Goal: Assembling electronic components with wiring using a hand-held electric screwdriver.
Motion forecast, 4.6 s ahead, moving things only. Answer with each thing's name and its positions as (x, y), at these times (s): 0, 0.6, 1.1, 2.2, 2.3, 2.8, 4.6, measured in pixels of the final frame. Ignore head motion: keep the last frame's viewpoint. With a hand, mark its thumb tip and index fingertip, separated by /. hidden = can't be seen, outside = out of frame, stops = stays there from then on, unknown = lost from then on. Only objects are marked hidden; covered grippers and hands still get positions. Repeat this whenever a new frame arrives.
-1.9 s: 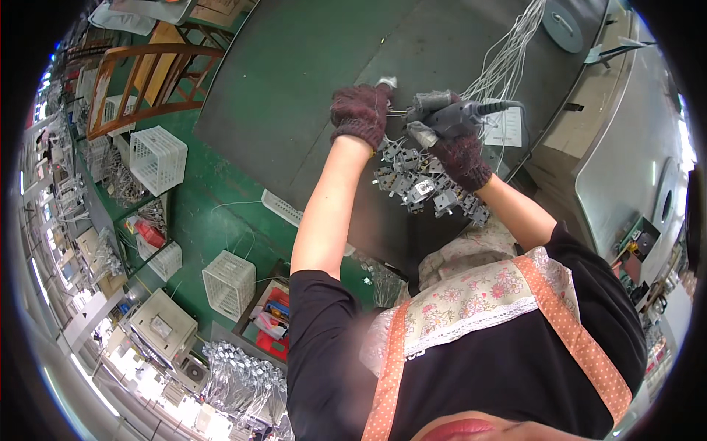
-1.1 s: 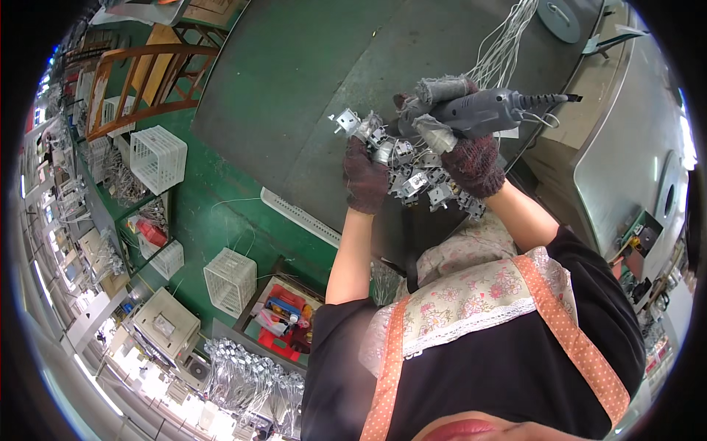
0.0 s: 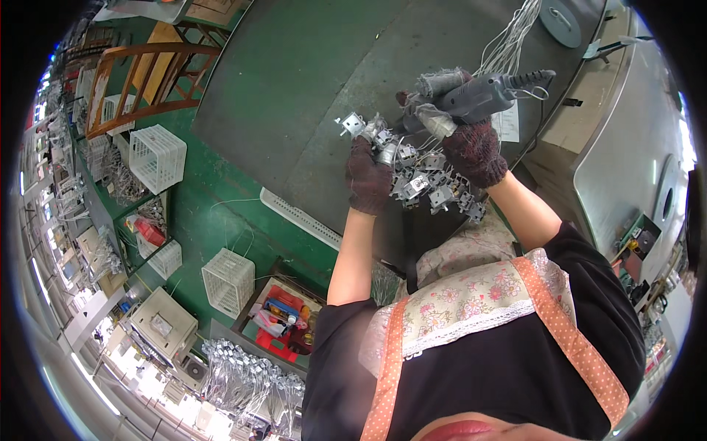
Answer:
dark grey electric screwdriver: (473, 101) (453, 112) (461, 126) (456, 129) (461, 121) (510, 105) (513, 116)
bundle of wired metal components: (426, 169) (423, 169) (417, 165) (412, 170) (413, 170) (430, 156) (310, 318)
left hand: (391, 145)/(374, 127) (359, 120)/(346, 107) (358, 103)/(370, 105) (356, 123)/(370, 124) (356, 122)/(367, 123) (344, 129)/(333, 123) (205, 314)/(227, 305)
right hand: (419, 112)/(428, 88) (408, 122)/(415, 98) (413, 140)/(424, 107) (397, 140)/(403, 115) (400, 137)/(404, 112) (454, 109)/(468, 86) (498, 116)/(493, 100)

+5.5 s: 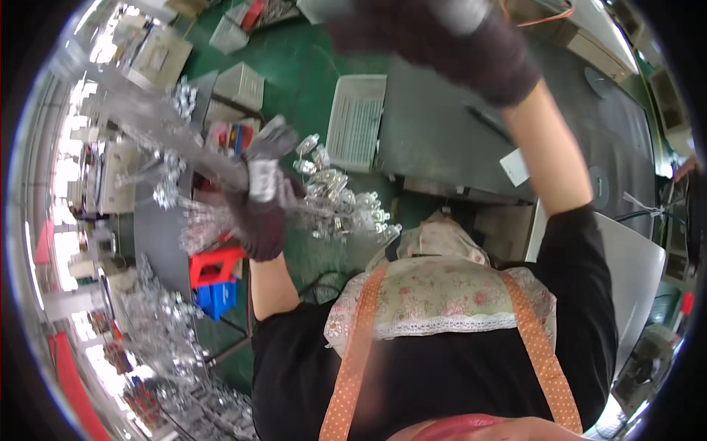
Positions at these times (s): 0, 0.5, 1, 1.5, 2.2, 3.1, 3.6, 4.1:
bundle of wired metal components: (271, 190) (319, 244) (369, 229) (373, 252) (409, 251) (421, 257) (399, 266) (405, 262)
left hand: (234, 174)/(261, 153) (349, 239)/(334, 220) (397, 234)/(387, 219) (416, 232)/(418, 219) (422, 246)/(424, 235) (426, 243)/(430, 238) (438, 256)/(440, 248) (434, 261)/(434, 248)
right hand: (374, 10)/outside (316, 120)/(263, 92) (346, 248)/(341, 235) (378, 258)/(374, 242) (397, 271)/(377, 239) (447, 245)/(443, 223) (409, 257)/(404, 237) (430, 257)/(420, 246)

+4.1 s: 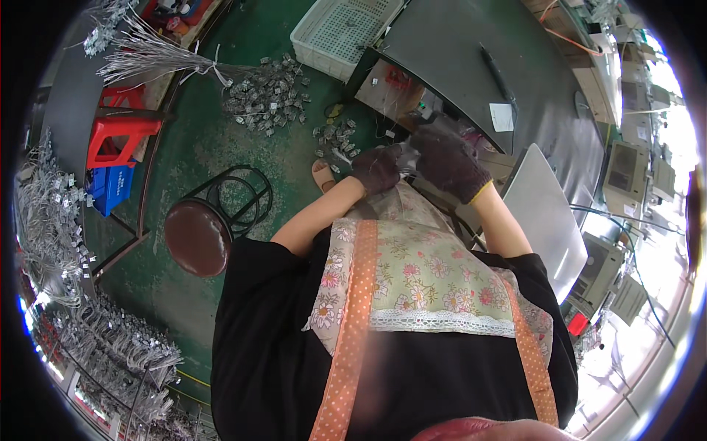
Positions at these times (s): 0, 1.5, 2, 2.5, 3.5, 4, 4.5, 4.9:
bundle of wired metal components: (376, 158) (390, 154) (357, 152) (376, 99) (433, 82) (534, 17) (647, 221) (540, 200)
left hand: (399, 169)/(401, 156) (417, 164)/(421, 151) (386, 157)/(387, 146) (388, 99)/(391, 96) unknown
right hand: (426, 155)/(417, 139) (435, 140)/(433, 123) (408, 154)/(405, 128) (447, 101)/(448, 68) unknown

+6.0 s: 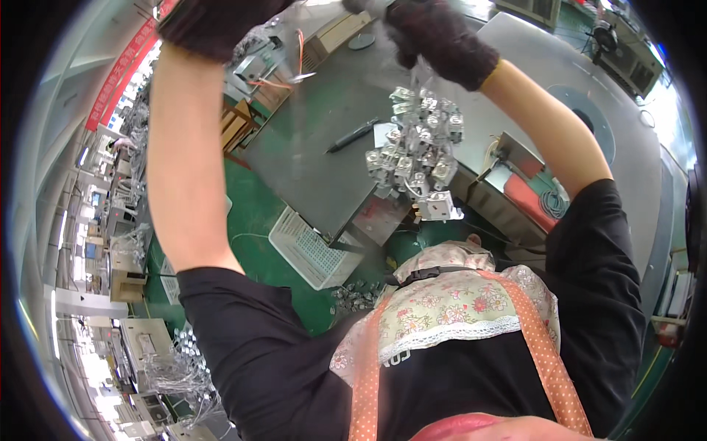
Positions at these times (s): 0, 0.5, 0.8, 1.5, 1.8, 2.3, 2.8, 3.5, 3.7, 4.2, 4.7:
bundle of wired metal components: (420, 110) (545, 47) (577, 31) (681, 176) (678, 173) (675, 180) (643, 102) (625, 90) (627, 87) (619, 75) (630, 118)
left hand: outside outside outside (639, 70)/(637, 83) (633, 98)/(631, 109) (600, 145)/(601, 136) (592, 120)/(599, 107) (623, 71)/(621, 70) (622, 58)/(617, 69) (577, 44)/(580, 32) (596, 12)/(592, 1)
right hand: outside/(358, 5) outside unknown

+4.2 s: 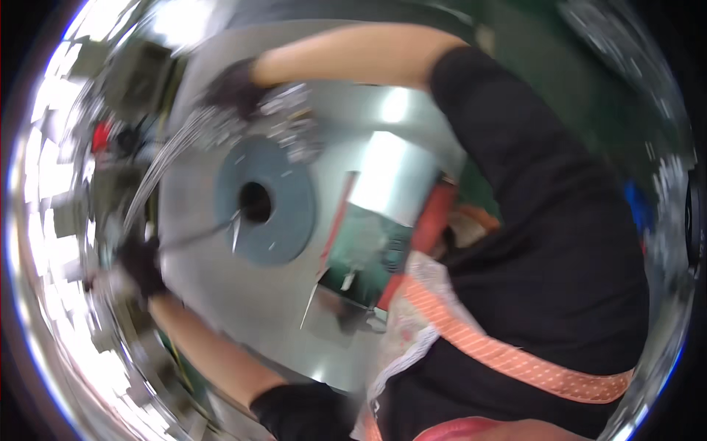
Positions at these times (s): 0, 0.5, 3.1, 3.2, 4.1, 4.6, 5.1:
bundle of wired metal components: (171, 149) (221, 104) hidden hidden hidden hidden hidden
large tied bundle of wired metal components: hidden hidden (543, 349) (546, 344) (489, 375) (528, 377) (485, 367)
bundle of wired metal components: hidden hidden hidden hidden (613, 298) (621, 312) (635, 288)
left hand: (165, 214)/(147, 212) (108, 218)/(97, 212) (543, 336)/(543, 336) (552, 327)/(553, 325) (642, 294)/(639, 297) (619, 320)/(614, 320) (669, 292)/(663, 294)
right hand: (262, 97)/(223, 94) (485, 22)/outside (542, 351)/(543, 356) (546, 347)/(547, 348) (481, 395)/(481, 395) (532, 381)/(531, 379) (466, 393)/(467, 391)

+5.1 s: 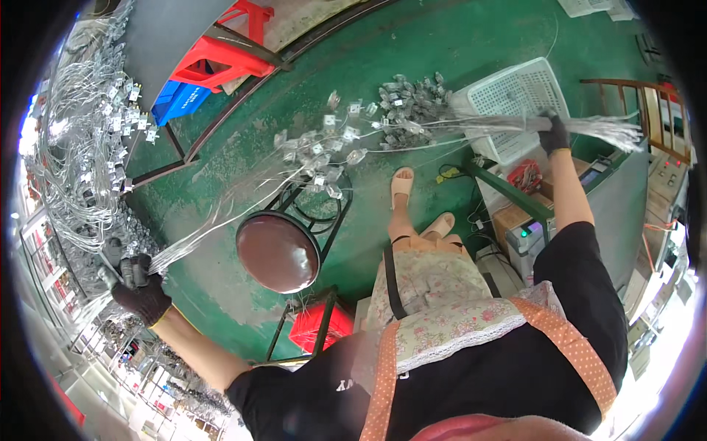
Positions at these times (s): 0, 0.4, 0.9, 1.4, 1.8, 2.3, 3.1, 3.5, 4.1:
large tied bundle of wired metal components: (492, 122) (474, 85) (457, 92) stops
bundle of wired metal components: (193, 239) (193, 189) (221, 235) (242, 247) (240, 251) (254, 278) (287, 287) (307, 299) (303, 281)
small bunch of wired metal components: hidden hidden hidden (488, 147) (487, 132) (481, 116) (488, 118) (481, 107) (475, 118)
left hand: (114, 260)/(122, 239) (183, 162)/(191, 156) (162, 207)/(186, 191) (168, 244)/(185, 209) (168, 241)/(192, 207) (161, 286)/(187, 240) (202, 285)/(238, 243) (232, 315)/(235, 269) (225, 286)/(254, 247)
right hand: (541, 110)/(537, 105) (466, 82)/(467, 75) (414, 154)/(408, 141) (422, 162)/(412, 155) (440, 165)/(427, 160) (442, 156)/(436, 152) (420, 123)/(421, 107) (416, 118)/(417, 108) (404, 120)/(401, 112)

